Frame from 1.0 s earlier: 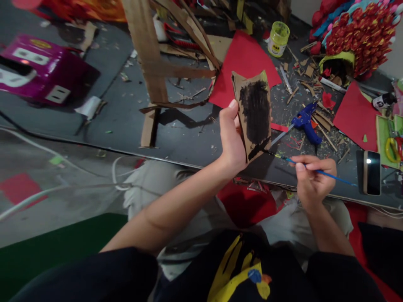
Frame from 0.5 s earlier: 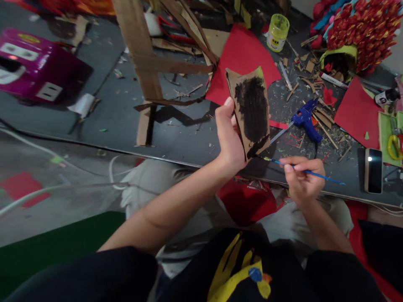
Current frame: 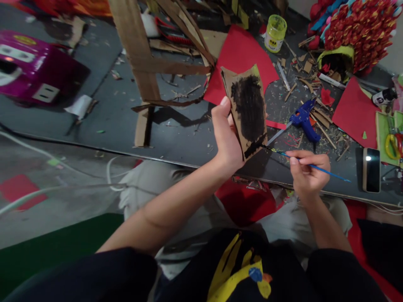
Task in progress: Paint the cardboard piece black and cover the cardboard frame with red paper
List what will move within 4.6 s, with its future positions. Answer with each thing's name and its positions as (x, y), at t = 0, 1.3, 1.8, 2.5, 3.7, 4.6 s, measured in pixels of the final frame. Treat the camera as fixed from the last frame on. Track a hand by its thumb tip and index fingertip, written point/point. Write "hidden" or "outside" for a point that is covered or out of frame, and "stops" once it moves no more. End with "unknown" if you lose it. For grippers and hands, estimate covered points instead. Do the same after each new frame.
black-painted cardboard piece: (247, 111) (258, 116) stops
blue paintbrush: (305, 163) (313, 169) (321, 160) (314, 158) (310, 160) (317, 163)
left hand: (214, 93)/(260, 100) (225, 91)/(271, 104) (226, 94)/(271, 104) (225, 93)/(273, 105) (224, 94)/(270, 102) (227, 95)/(270, 101)
right hand: (288, 163)/(297, 167) (297, 162)/(308, 166) (302, 156)/(311, 162) (300, 156)/(309, 161) stops

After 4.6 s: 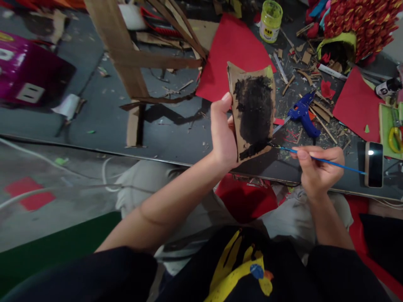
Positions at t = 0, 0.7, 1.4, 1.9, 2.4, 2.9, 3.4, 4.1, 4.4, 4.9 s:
black-painted cardboard piece: (253, 111) (252, 110) (252, 112) (256, 115) (259, 116) (260, 119) (260, 119) (257, 116) (257, 117) (262, 122)
blue paintbrush: (316, 159) (311, 168) (301, 178) (298, 179) (305, 178) (308, 180) (306, 182) (301, 181) (301, 181) (297, 184)
left hand: (218, 89)/(265, 94) (228, 96)/(266, 100) (219, 91)/(266, 101) (226, 96)/(268, 103) (233, 98)/(267, 105) (226, 99)/(269, 109) (225, 99)/(269, 110) (221, 96)/(268, 105) (224, 96)/(268, 106) (242, 103)/(272, 111)
right hand: (295, 151)/(307, 156) (282, 164)/(292, 170) (280, 170)/(291, 173) (276, 179)/(284, 184) (280, 174)/(289, 181) (282, 173)/(290, 180) (280, 173)/(287, 181) (277, 174)/(283, 179) (277, 174)/(283, 179) (278, 181)/(284, 190)

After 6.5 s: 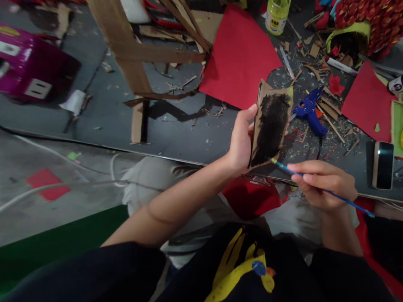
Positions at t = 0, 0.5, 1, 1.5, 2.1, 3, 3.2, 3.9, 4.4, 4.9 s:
black-painted cardboard piece: (272, 125) (273, 128) (271, 128) (270, 124) (271, 124) (277, 135) (272, 129) stops
blue paintbrush: (319, 186) (316, 185) (319, 184) (328, 177) (330, 172) (315, 190) (311, 198) (320, 193) (320, 199) (321, 191)
left hand: (251, 103)/(283, 116) (254, 106)/(285, 117) (253, 106)/(284, 121) (253, 97)/(280, 118) (247, 100)/(287, 116) (263, 111)/(292, 121) (256, 106)/(287, 116) (261, 113)/(289, 116) (256, 108)/(284, 110) (256, 110)/(287, 115)
right hand: (291, 179)/(299, 188) (291, 178)/(297, 188) (291, 178)/(300, 187) (300, 173)/(313, 176) (304, 168)/(316, 170) (292, 179)/(294, 191) (285, 186)/(284, 198) (293, 180)/(295, 186) (290, 191)/(292, 196) (294, 179)/(296, 187)

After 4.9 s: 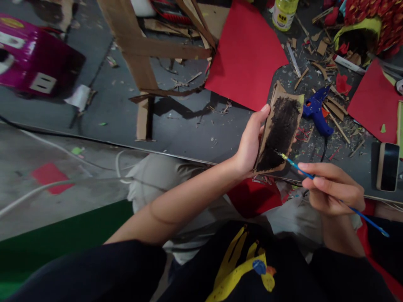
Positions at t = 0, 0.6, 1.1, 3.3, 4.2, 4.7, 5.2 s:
black-painted cardboard piece: (280, 131) (272, 128) (292, 128) (374, 101) stops
blue paintbrush: (330, 193) (315, 152) (311, 139) hidden hidden hidden hidden
left hand: (263, 109)/(294, 114) (258, 99)/(290, 107) (275, 109)/(297, 97) (207, 61)/(220, 93) unknown
right hand: (300, 180)/(305, 188) (315, 154)/(318, 153) (319, 135)/(312, 133) (396, 94)/(381, 100) (207, 148)/(214, 110) (377, 138)/(377, 130) (378, 125)/(381, 124)

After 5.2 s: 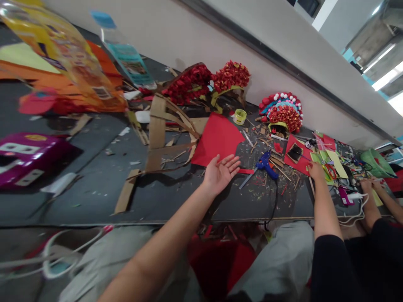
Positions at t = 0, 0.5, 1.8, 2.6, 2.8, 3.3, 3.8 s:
cardboard strip frame: (168, 141) (168, 141) (168, 141) (168, 141) (166, 139) (138, 123) (219, 155)
large red paper sheet: (217, 141) (217, 141) (217, 141) (217, 141) (220, 143) (214, 121) (197, 76)
left hand: (221, 156)/(232, 156) (225, 160)/(232, 158) (231, 163)/(238, 164) (212, 165)/(216, 157) (205, 163)/(212, 152) (186, 144)/(195, 127) (163, 129)/(155, 135)
right hand: (306, 164)/(307, 163) (305, 159)/(307, 156) (313, 133)/(309, 128) (254, 279)/(239, 271) (280, 188)/(273, 184) (289, 179)/(283, 178) (285, 179)/(280, 178)

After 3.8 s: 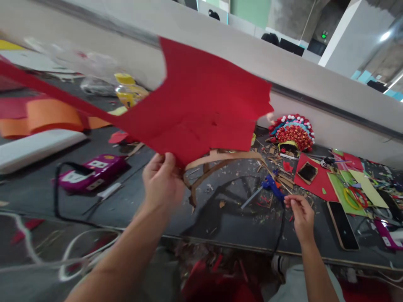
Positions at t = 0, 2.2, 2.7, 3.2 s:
cardboard strip frame: (220, 170) (220, 167) (232, 163) hidden
large red paper sheet: (198, 105) (165, 223) (196, 221) hidden
right hand: (292, 200)/(287, 198) (240, 232)/(228, 212) (250, 219)/(243, 207) (295, 203)/(319, 188)

